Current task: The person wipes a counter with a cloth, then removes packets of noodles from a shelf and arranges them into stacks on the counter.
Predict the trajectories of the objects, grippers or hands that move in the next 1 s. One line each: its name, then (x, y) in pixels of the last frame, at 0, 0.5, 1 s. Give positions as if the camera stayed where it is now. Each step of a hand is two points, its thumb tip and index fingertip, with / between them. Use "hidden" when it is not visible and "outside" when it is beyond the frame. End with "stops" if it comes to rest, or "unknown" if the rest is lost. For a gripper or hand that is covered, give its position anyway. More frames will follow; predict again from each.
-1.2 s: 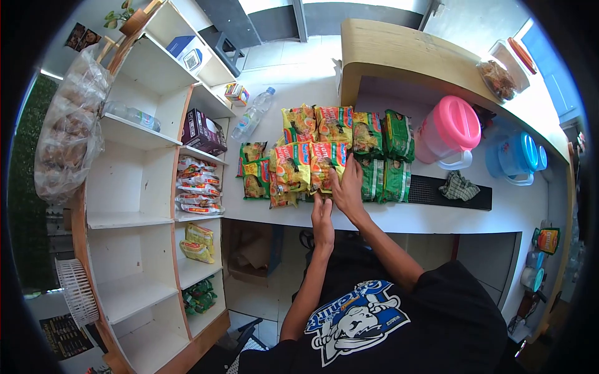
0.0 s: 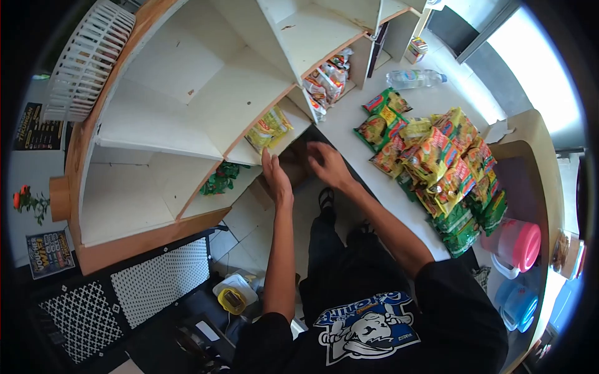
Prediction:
bunch of yellow noodle packets: (269, 130) (273, 148) (298, 146)
left hand: (273, 156)/(265, 148) (261, 137)/(252, 133) (287, 167)/(279, 161)
right hand: (312, 159)/(311, 146) (258, 129)/(269, 115) (301, 153)/(317, 142)

